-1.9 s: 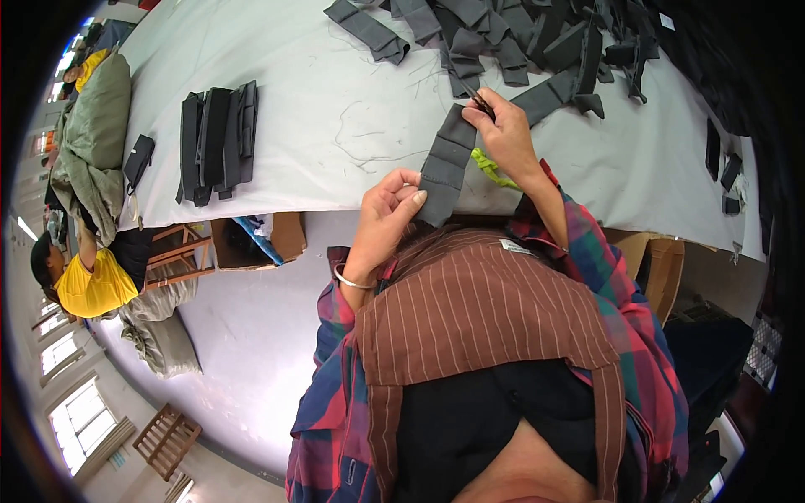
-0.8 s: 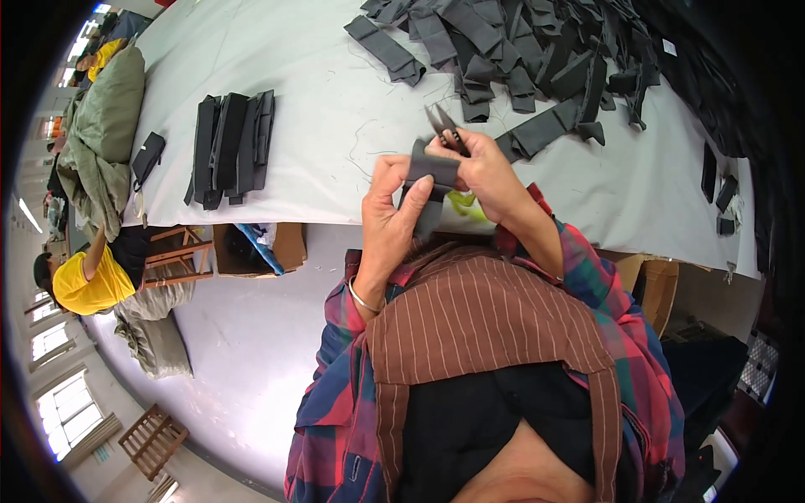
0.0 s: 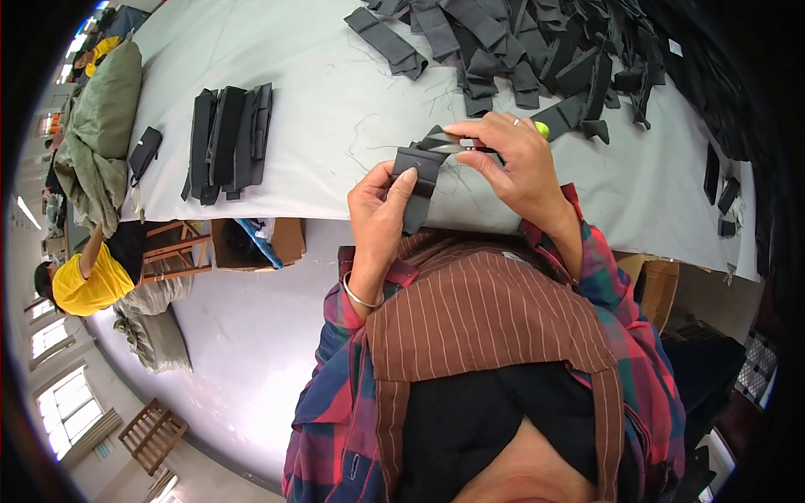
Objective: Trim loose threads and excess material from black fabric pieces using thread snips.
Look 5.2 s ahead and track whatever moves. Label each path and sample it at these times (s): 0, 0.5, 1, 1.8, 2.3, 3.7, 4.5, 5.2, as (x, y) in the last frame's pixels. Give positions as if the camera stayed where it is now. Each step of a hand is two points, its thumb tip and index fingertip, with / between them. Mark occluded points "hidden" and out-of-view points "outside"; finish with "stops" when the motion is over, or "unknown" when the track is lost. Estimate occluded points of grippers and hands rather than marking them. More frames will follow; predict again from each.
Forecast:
dark gray fabric strip: (420, 172) (425, 176) (421, 178) (416, 181) (421, 184) (426, 185) stops
black thread snips with green ribbon: (468, 146) (455, 158) (446, 159) (473, 157) (472, 144) (467, 159) (459, 167) (458, 168)
right hand: (462, 153)/(457, 129) (459, 163)/(446, 144) (455, 161)/(444, 146) (472, 168)/(463, 148) (463, 154)/(449, 144) (466, 170)/(466, 147) (468, 173)/(464, 154) (466, 175)/(467, 161)

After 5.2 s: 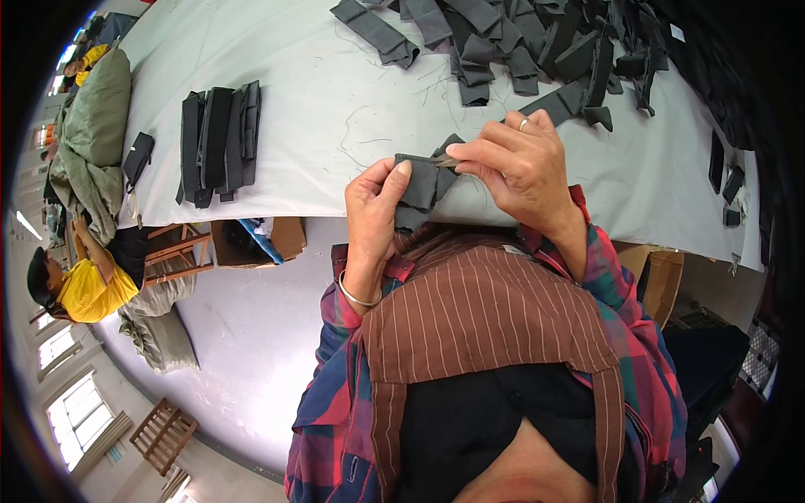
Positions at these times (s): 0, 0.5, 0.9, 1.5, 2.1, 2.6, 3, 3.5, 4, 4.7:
dark gray fabric strip: (423, 181) (423, 183) (424, 185) (429, 158) (419, 157) (420, 153) (436, 157) (429, 153) (437, 157) (414, 153)
black thread snips with green ribbon: (453, 162) (449, 165) (448, 166) (479, 158) (460, 213) (471, 194) (467, 178) (452, 219) (458, 219) (476, 175)
left hand: (405, 165)/(417, 164) (406, 166)/(417, 166) (408, 166)/(419, 169) (429, 197)/(420, 188) (418, 204)/(405, 202) (420, 204)/(409, 200) (435, 199)/(424, 199) (428, 193)/(413, 165) (420, 188)/(426, 170) (422, 187)/(417, 177)
right hand: (461, 169)/(462, 155) (460, 173)/(459, 157) (456, 173)/(459, 159) (468, 163)/(469, 152) (470, 215)/(472, 203) (467, 204)/(468, 188) (449, 184)/(449, 176) (465, 211)/(447, 206) (468, 213)/(454, 208) (471, 179)/(472, 165)

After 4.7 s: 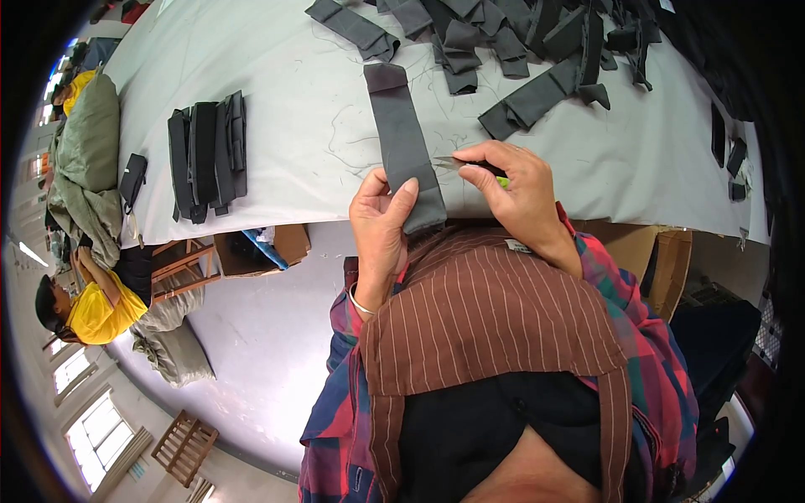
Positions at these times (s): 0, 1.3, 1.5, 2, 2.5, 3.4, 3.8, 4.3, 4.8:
dark gray fabric strip: (404, 148) (415, 154) (418, 151) (435, 165) (423, 176) (443, 172) (434, 173) (445, 176) (447, 170)
black thread snips with green ribbon: (470, 166) (438, 173) (438, 179) (458, 136) (449, 137) (471, 118) (518, 117) (483, 129) (484, 125)
left hand: (414, 183)/(409, 174) (427, 191)/(422, 184) (430, 195)/(425, 187) (446, 205)/(443, 193) (390, 163)/(390, 133) (455, 193)/(432, 160) (442, 183)/(417, 141) (447, 194)/(434, 150) (442, 193)/(428, 200)
right hand: (465, 171)/(465, 156) (436, 183)/(435, 166) (441, 183)/(438, 170) (446, 159)/(434, 132) (437, 161)/(415, 139) (452, 147)/(446, 145) (484, 124)/(486, 112) (462, 143)/(453, 131) (470, 135)/(458, 125)

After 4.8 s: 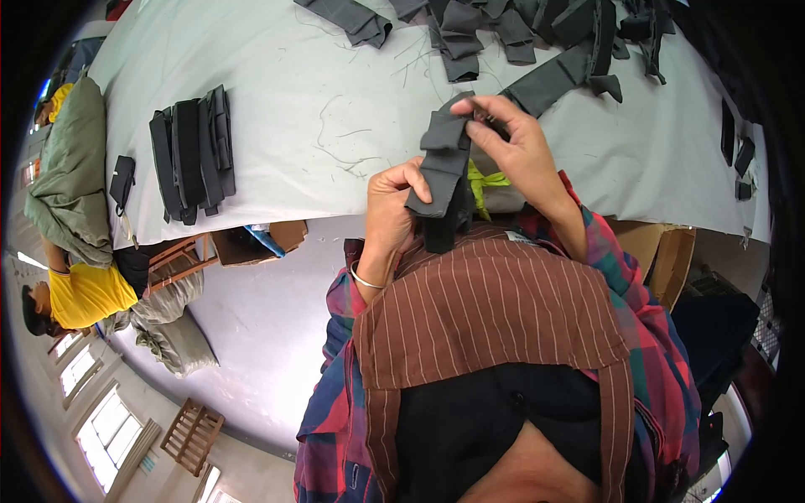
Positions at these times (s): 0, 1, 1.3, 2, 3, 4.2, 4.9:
dark gray fabric strip: (444, 166) (454, 168) (455, 171) (455, 171) (449, 168) (419, 151) (419, 153)
black thread snips with green ribbon: (484, 117) (463, 130) (466, 135) (462, 138) (477, 122) (475, 159) (467, 166)
left hand: (439, 190)/(423, 199) (451, 182)/(449, 192) (450, 182)/(448, 191) (450, 185)/(449, 192) (445, 199)/(438, 203) (431, 154)/(425, 127) (430, 164)/(428, 133)
right hand: (470, 128)/(456, 117) (467, 136)/(464, 122) (474, 140)/(472, 129) (471, 141)/(470, 132) (461, 138)/(450, 108) (482, 164)/(481, 149) (474, 171)/(475, 160)

